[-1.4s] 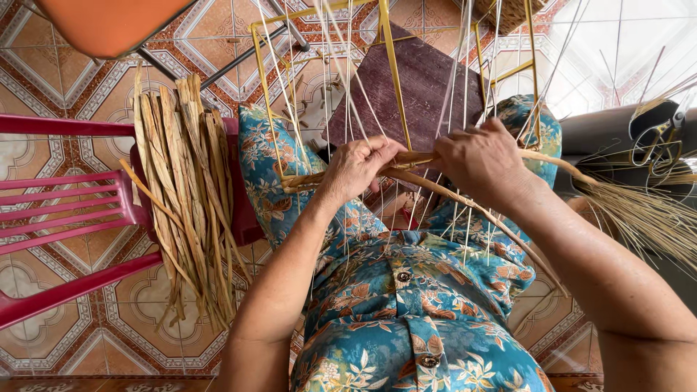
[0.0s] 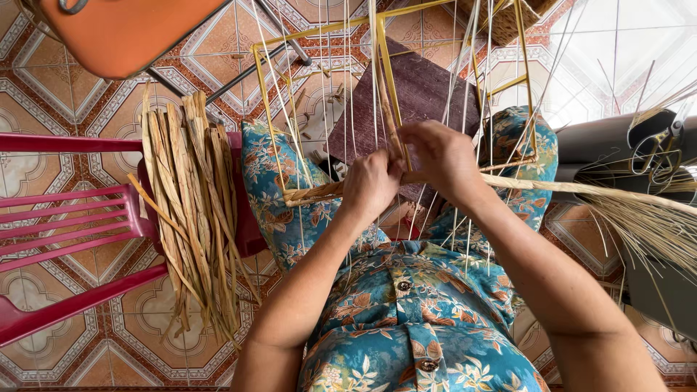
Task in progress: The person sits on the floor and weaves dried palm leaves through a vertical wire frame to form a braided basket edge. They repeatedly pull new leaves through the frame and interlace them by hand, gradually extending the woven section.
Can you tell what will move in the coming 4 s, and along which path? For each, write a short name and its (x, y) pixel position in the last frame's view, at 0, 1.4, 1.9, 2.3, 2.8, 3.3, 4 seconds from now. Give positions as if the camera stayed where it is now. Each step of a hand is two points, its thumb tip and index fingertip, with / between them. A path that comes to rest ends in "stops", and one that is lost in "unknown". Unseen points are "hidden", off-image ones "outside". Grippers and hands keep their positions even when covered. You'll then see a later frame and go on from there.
long dried palm leaf strand: (555, 187) (618, 221) (505, 70) (609, 207) (603, 152) (597, 158) (576, 212)
short dried palm leaf strand: (387, 93) (455, 176) (446, 186) (454, 181) (466, 181) (505, 83) (418, 65)
left hand: (399, 161)/(393, 164) (413, 177)/(426, 164) (409, 158)/(408, 159) (424, 161)/(437, 154) (417, 153)/(423, 153) (427, 153)/(423, 162) (424, 153)/(427, 151)
right hand: (408, 141)/(398, 127) (491, 181)/(489, 172) (444, 135)/(441, 139) (446, 167)/(462, 145) (476, 174)/(496, 162) (453, 158)/(449, 151) (443, 146)/(444, 143)

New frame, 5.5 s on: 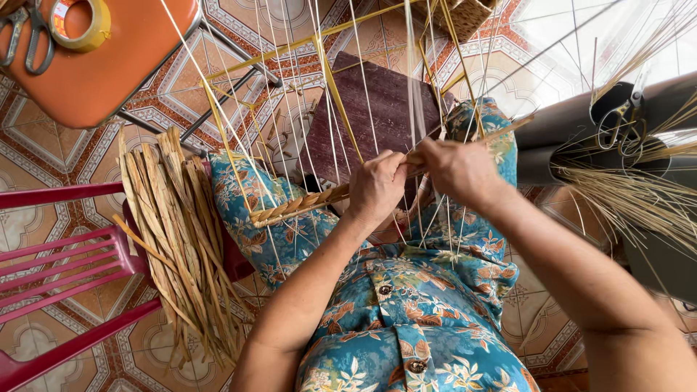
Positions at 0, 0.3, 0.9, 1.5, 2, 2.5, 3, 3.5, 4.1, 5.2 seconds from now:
long dried palm leaf strand: (590, 183) (575, 151) (543, 86) (530, 134) (604, 188) (554, 133) (562, 151) (559, 183) (477, 177) (466, 78)
short dried palm leaf strand: (490, 135) (483, 140) (517, 173) (507, 190) (463, 190) (440, 176) (435, 118) (444, 114) (445, 158) hidden
left hand: (409, 161)/(404, 166) (401, 164)/(399, 168) (408, 166)/(403, 161) (402, 167)/(402, 170) (396, 156)/(405, 162) (410, 155)/(414, 153) (411, 157)/(411, 157) (418, 156)/(425, 144) (416, 143)/(423, 151) (424, 152)/(425, 152)
right hand: (430, 150)/(433, 149) (414, 167)/(418, 162) (409, 156)/(410, 141) (406, 152)/(414, 152) (441, 171)/(457, 170) (446, 178)/(452, 167) (425, 144)/(428, 145) (432, 147)/(442, 126) (454, 158)/(467, 144) (425, 154)/(444, 146)

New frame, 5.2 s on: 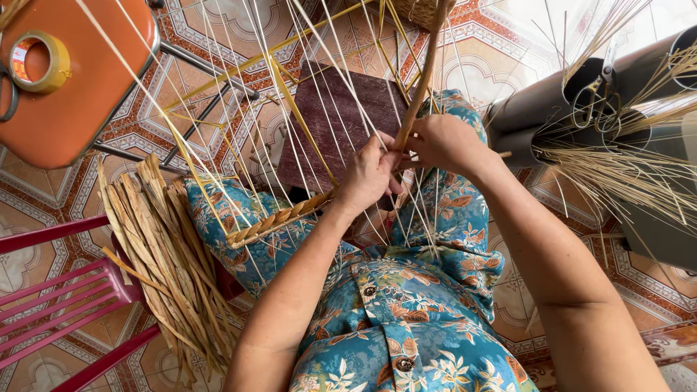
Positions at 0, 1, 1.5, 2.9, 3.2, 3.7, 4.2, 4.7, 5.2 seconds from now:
yellow wire basket frame with white spokes: (301, 122) (299, 122) (293, 120) (301, 121) (324, 117) (328, 116) (254, 135) (277, 143) (301, 118)
long dried palm leaf strand: (425, 74) (577, 137) (571, 110) (466, 155) (463, 154) (461, 165) (485, 171) (470, 172) (539, 164)
short dried palm leaf strand: hidden (447, 165) hidden (438, 143) (443, 145) (451, 146) (447, 147) (440, 149) (470, 137)
bent yellowish palm leaf strand: hidden hidden hidden hidden hidden (147, 254) (21, 220) (483, 181) (520, 157)
left hand: (394, 153)/(395, 152) (388, 137)/(393, 138) (410, 149)/(407, 136) (398, 134)/(397, 122) (291, 202)/(296, 190) (167, 261)/(155, 264) (77, 307)/(76, 297) (347, 260)/(350, 244) (413, 162)/(412, 153)
right hand: (396, 154)/(413, 144) (450, 148)/(469, 147) (454, 134)/(448, 129) (462, 139)/(475, 132) (468, 132)/(463, 131) (464, 143)/(462, 140) (425, 126)/(417, 116) (522, 145)/(503, 148) (593, 198)/(588, 183)

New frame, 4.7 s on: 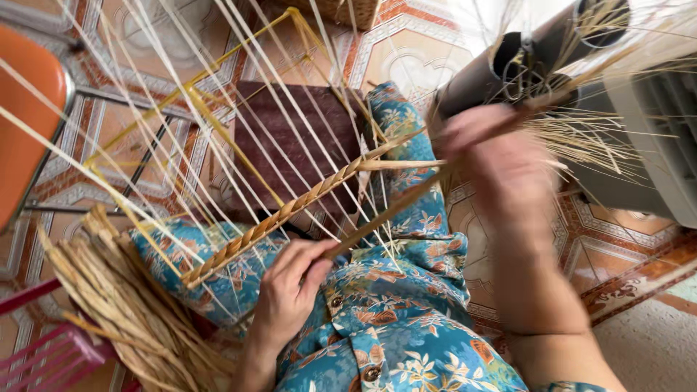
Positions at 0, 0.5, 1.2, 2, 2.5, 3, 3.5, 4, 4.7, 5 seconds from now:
yellow wire basket frame with white spokes: (240, 152) (265, 124) (266, 124) (265, 127) (263, 126) (259, 126) (258, 123) (257, 126) (262, 125) (261, 132)
long dried palm leaf strand: (430, 163) (500, 148) (535, 138) (526, 147) (422, 158) (417, 52) (476, 51) (524, 106) (440, 133) (535, 103)
short dried palm leaf strand: (397, 143) (431, 127) hidden hidden hidden hidden hidden hidden hidden hidden
bent yellowish palm leaf strand: (446, 171) (484, 143) (523, 113) (502, 90) (483, 103) (503, 122) (514, 139) (478, 149) (535, 89) (517, 57)
left hand: (324, 264)/(326, 247) (382, 158)/(381, 149) (391, 152)/(386, 147) (389, 156)/(388, 154) (390, 140)/(391, 131) (391, 139)/(388, 137) (392, 135)/(393, 135) (389, 123)/(396, 125) (410, 143)/(410, 140) (412, 137)/(404, 141)
right hand: (475, 131)/(459, 136) (549, 178)/(543, 163) (408, 138)/(408, 132) (390, 155)/(400, 138) (431, 165)/(433, 155) (393, 154)/(411, 138) (398, 123)/(398, 123) (430, 129)/(432, 130) (434, 124)/(429, 116) (429, 120)/(433, 118)

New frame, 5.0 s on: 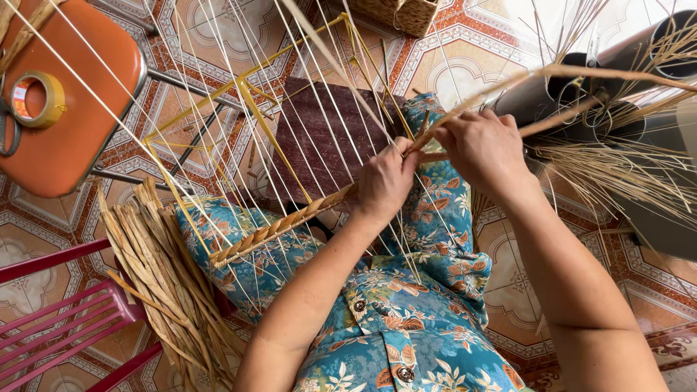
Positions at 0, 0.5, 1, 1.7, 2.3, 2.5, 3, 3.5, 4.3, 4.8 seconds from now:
yellow wire basket frame with white spokes: (272, 139) (276, 145) (271, 138) (267, 142) (266, 144) (269, 144) (286, 129) (292, 136) (271, 136) (266, 133)
long dried palm leaf strand: (539, 125) (511, 182) (435, 162) (477, 158) (557, 132) (526, 109) hidden hidden hidden hidden
bent yellowish palm leaf strand: (528, 75) (417, 44) (407, 99) (506, 97) (220, 70) (220, 109) (384, 79) (406, 89) (358, 207) (353, 203)
left hand: (419, 150)/(411, 154) (409, 140)/(408, 152) (395, 133)/(404, 136) (440, 150)/(424, 144) (420, 147)/(414, 141) (417, 143)/(418, 143) (415, 131)/(419, 119) (413, 115)/(398, 103) (375, 178)/(383, 179) (386, 162)/(375, 127)
right hand: (435, 134)/(440, 132) (417, 123)/(410, 121) (454, 126)/(446, 114) (549, 63)/(535, 71) (438, 155)/(434, 147) (428, 145)/(426, 136) (437, 134)/(430, 112) (427, 139)/(423, 117) (409, 143)/(396, 139) (405, 139)/(388, 130)

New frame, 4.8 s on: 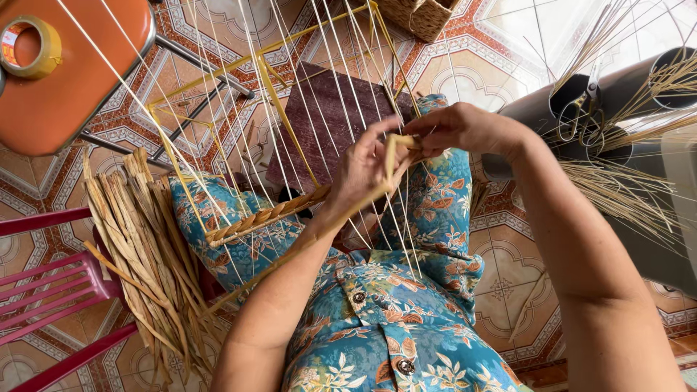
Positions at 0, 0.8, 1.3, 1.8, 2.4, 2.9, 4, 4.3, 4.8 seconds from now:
long dried palm leaf strand: hidden (390, 193) (408, 162) (427, 200) (413, 185) (408, 179) (396, 221) (391, 217) (405, 220)
bent yellowish palm leaf strand: (365, 201) (324, 140) (337, 110) (347, 189) (357, 133) (302, 173) (304, 177) (293, 183) (316, 229)
left hand: (406, 164)/(397, 128) (405, 148)/(406, 143) (405, 118)/(415, 130) (431, 158)/(439, 143) (374, 138)/(329, 64) (397, 167)/(387, 164) (389, 145)/(382, 162) (385, 162)/(370, 166) (281, 261)/(283, 252)
right hand: (424, 143)/(406, 132) (420, 136)/(421, 128) (423, 133)/(424, 131) (416, 147)/(414, 133) (414, 144)/(412, 139) (419, 133)/(425, 130) (404, 149)/(407, 151) (414, 147)/(408, 138) (423, 139)/(422, 128)

